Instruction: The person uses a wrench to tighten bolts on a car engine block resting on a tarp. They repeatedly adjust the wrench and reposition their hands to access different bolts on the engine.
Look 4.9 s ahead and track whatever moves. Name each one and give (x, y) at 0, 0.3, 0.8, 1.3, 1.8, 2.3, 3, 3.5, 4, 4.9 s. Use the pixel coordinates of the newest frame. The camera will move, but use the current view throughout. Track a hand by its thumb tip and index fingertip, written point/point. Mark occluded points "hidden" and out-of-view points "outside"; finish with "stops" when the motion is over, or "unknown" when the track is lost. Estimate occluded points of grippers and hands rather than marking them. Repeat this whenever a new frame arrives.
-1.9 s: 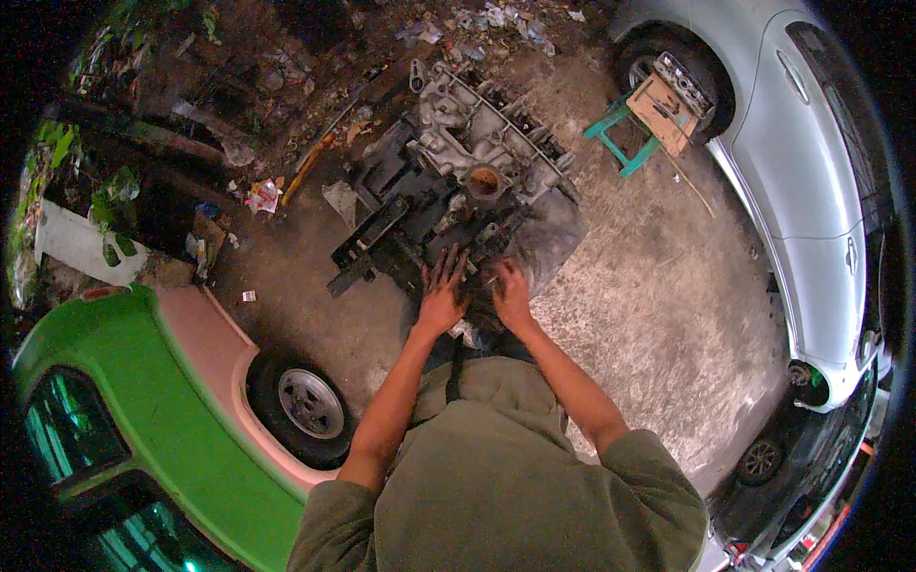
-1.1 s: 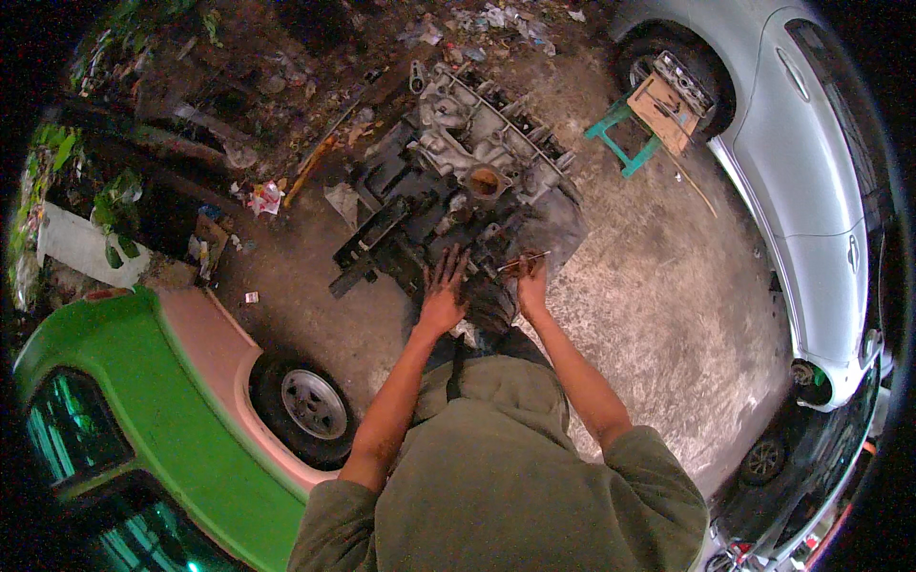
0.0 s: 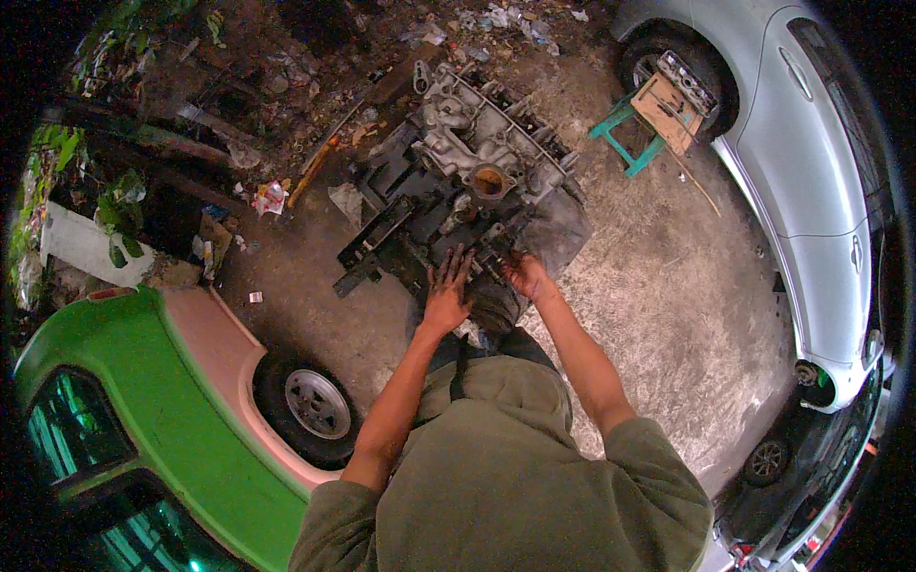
small dark wrench: (511, 262) (514, 256) (502, 278) (513, 254) (510, 256) (492, 278) (516, 258) (514, 257) (491, 280) (517, 261)
right hand: (516, 248)/(508, 248) (506, 267)/(506, 255) (509, 283)/(510, 272) (519, 252)/(517, 247) (516, 255)/(509, 248) (494, 288)/(491, 278) (522, 253)/(520, 252) (519, 247)/(511, 248) (498, 288)/(498, 264) (506, 272)/(510, 260)

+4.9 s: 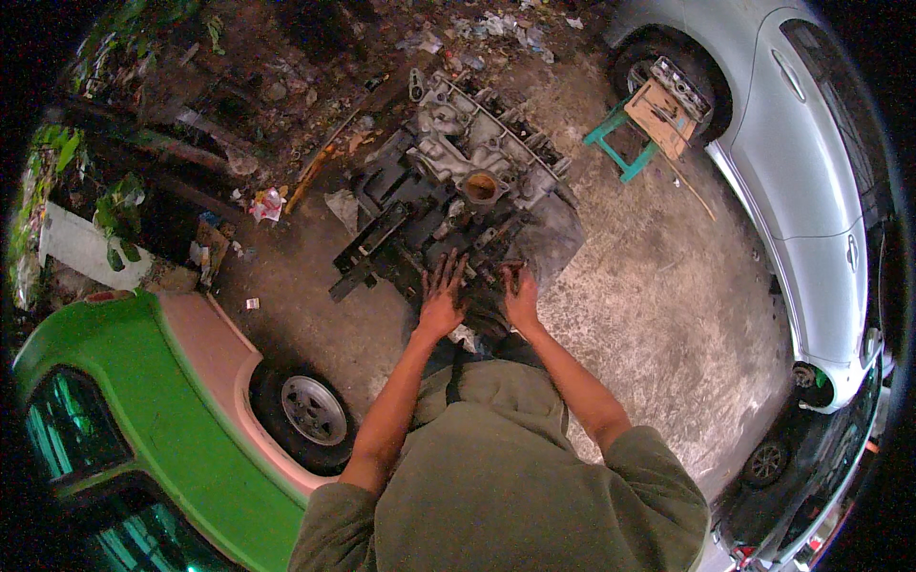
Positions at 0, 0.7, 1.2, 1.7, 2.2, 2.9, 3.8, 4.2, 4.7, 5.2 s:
small dark wrench: (511, 266) (506, 270) (510, 282) (541, 303) (645, 314) (720, 228) (696, 141) (674, 142) (668, 140) (687, 118)
long metal wrench: hidden hidden hidden hidden hidden hidden hidden hidden (675, 150) (705, 120)
left hand: (466, 301)/(463, 258) (464, 298)/(464, 258) (478, 295)/(479, 281) (508, 329)/(503, 323) (594, 326)/(589, 317) (698, 223)/(692, 221) (693, 129)/(687, 129) (675, 130)/(672, 134) (673, 127)/(667, 134) (681, 112)/(677, 113)
right hand: (500, 277)/(504, 265) (498, 274)/(504, 271) (509, 285)/(508, 280) (530, 319)/(524, 315) (631, 325)/(623, 323) (715, 230)/(707, 231) (696, 143)/(691, 147) (673, 143)/(672, 147) (673, 146)/(674, 150) (705, 116)/(698, 119)

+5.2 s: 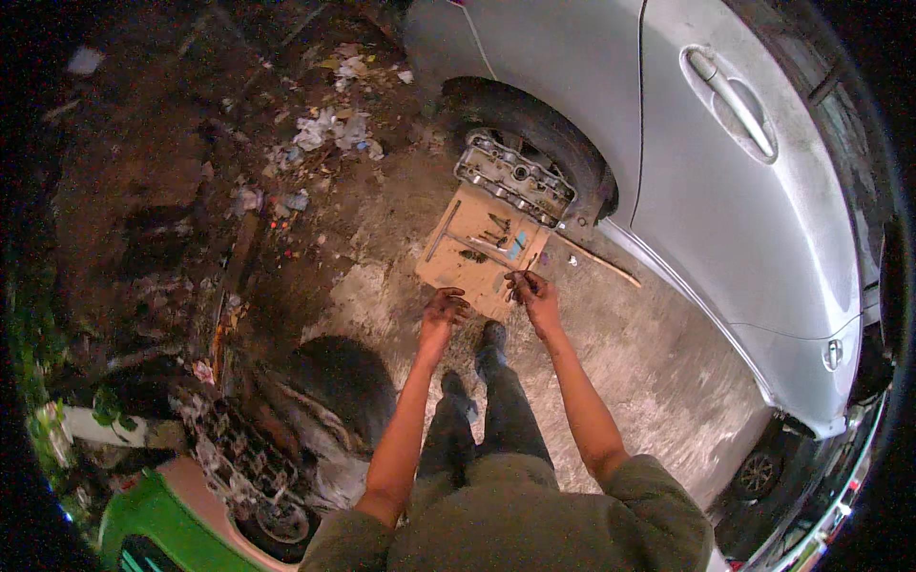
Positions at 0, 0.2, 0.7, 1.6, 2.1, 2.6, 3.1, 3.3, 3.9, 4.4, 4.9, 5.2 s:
long metal wrench: (521, 280) (497, 311) (417, 456) (375, 542) (354, 552) (314, 515) (307, 492) (305, 498) (308, 499) (312, 491) (304, 501) (304, 499)
left hand: (457, 303)/(460, 293) (429, 345)/(433, 333) (369, 485)/(375, 474) (357, 570)/(358, 563) (328, 571)/(330, 565) (298, 555)/(300, 548) (276, 537)/(280, 531) (275, 534)/(276, 529) (261, 515)/(265, 512) (266, 510)/(268, 506) (290, 505)/(290, 494) (288, 506)/(285, 497)
right hand: (519, 276)/(509, 279) (495, 306)/(488, 307) (416, 455)/(416, 452) (372, 545)/(373, 536) (353, 556)/(349, 545) (325, 524)/(322, 516) (312, 496)/(308, 489) (308, 498)/(305, 492) (305, 495)/(304, 492) (311, 492)/(312, 490) (306, 504)/(308, 506) (308, 506)/(310, 506)

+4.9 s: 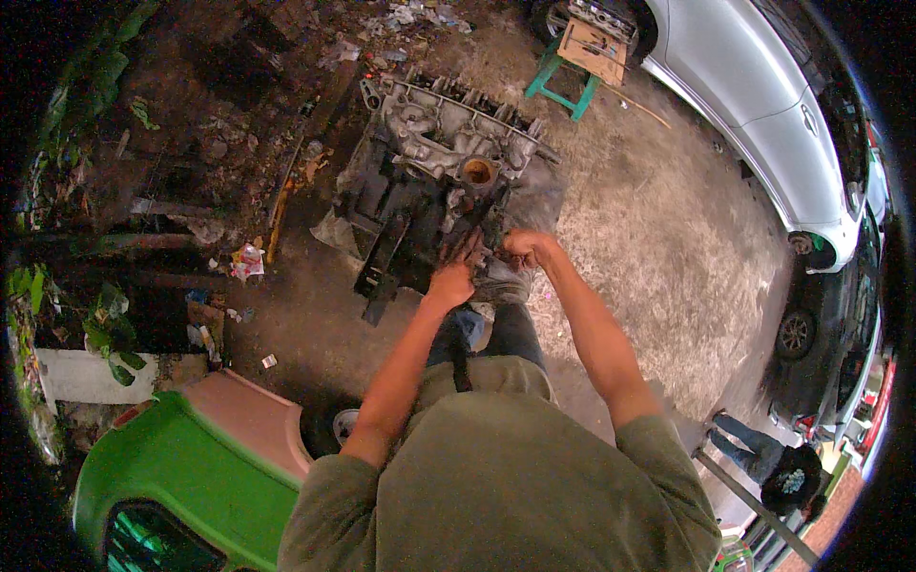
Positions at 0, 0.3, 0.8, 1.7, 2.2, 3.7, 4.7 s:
long metal wrench: (501, 250) (497, 253) (492, 259) (497, 251) (493, 253) (491, 263) (487, 271)
right hand: (505, 253)/(508, 256) (503, 262)/(504, 263) (497, 256)/(501, 253) (499, 254)/(502, 256) (500, 253)/(500, 256) (492, 264)/(498, 264) (482, 264)/(480, 268)

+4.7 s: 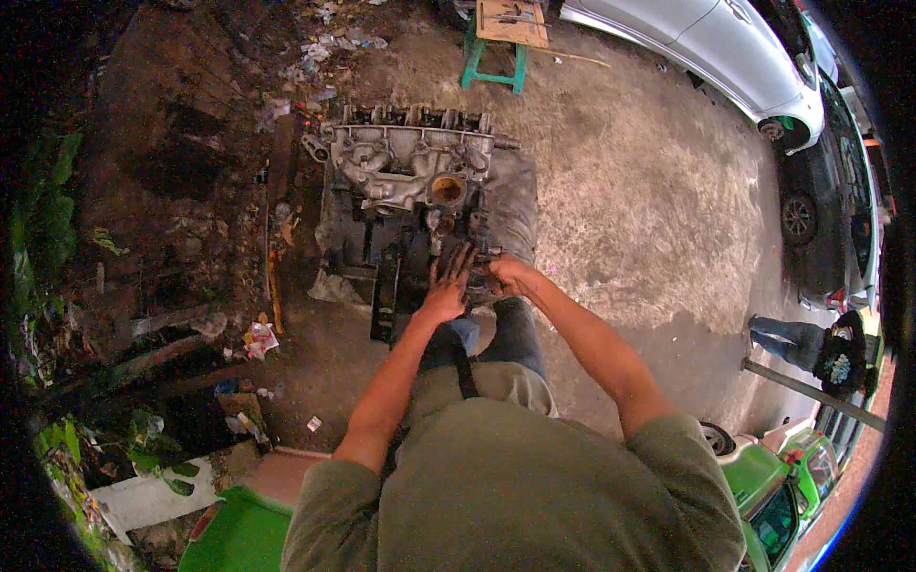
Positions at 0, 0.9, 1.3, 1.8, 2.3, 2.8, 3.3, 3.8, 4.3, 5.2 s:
long metal wrench: (488, 273) (470, 317) (486, 304) (496, 295) (496, 265) (494, 258) (485, 267) (487, 268) (495, 257) (494, 263)
right hand: (481, 269)/(481, 273) (464, 295)/(458, 294) (482, 293)/(480, 298) (496, 285)/(492, 287) (494, 264)/(490, 264) (489, 255)/(492, 257) (482, 267)/(489, 271) (488, 264)/(493, 262) (495, 264)/(508, 244) (498, 255)/(488, 256)

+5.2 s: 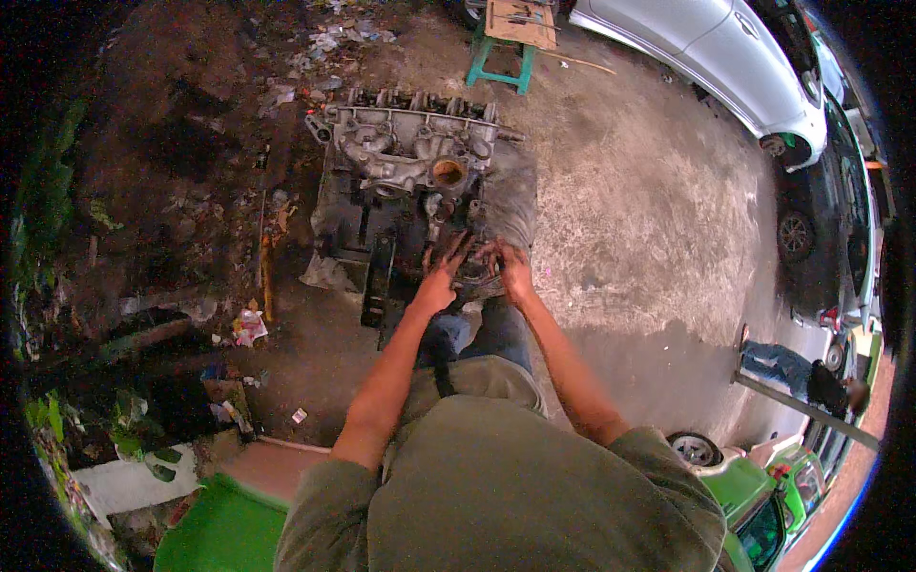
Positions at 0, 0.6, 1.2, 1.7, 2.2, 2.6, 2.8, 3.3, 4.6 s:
long metal wrench: (491, 255) (486, 261) (478, 270) (480, 271) (490, 262) (488, 249) (490, 250) (491, 253) (502, 236)
left hand: (452, 286)/(468, 244) (456, 283)/(469, 240) (454, 288)/(466, 244) (458, 285)/(468, 241) (459, 284)/(468, 239) (455, 279)/(469, 236) (454, 277)/(469, 235) (458, 280)/(469, 236) (480, 263)/(472, 243)
right hand: (495, 246)/(485, 248) (476, 259)/(480, 254) (477, 260)/(467, 260) (478, 254)/(471, 252) (486, 250)/(478, 251) (489, 257)/(485, 252) (494, 253)/(491, 249) (493, 258)/(489, 250) (510, 230)/(498, 229)

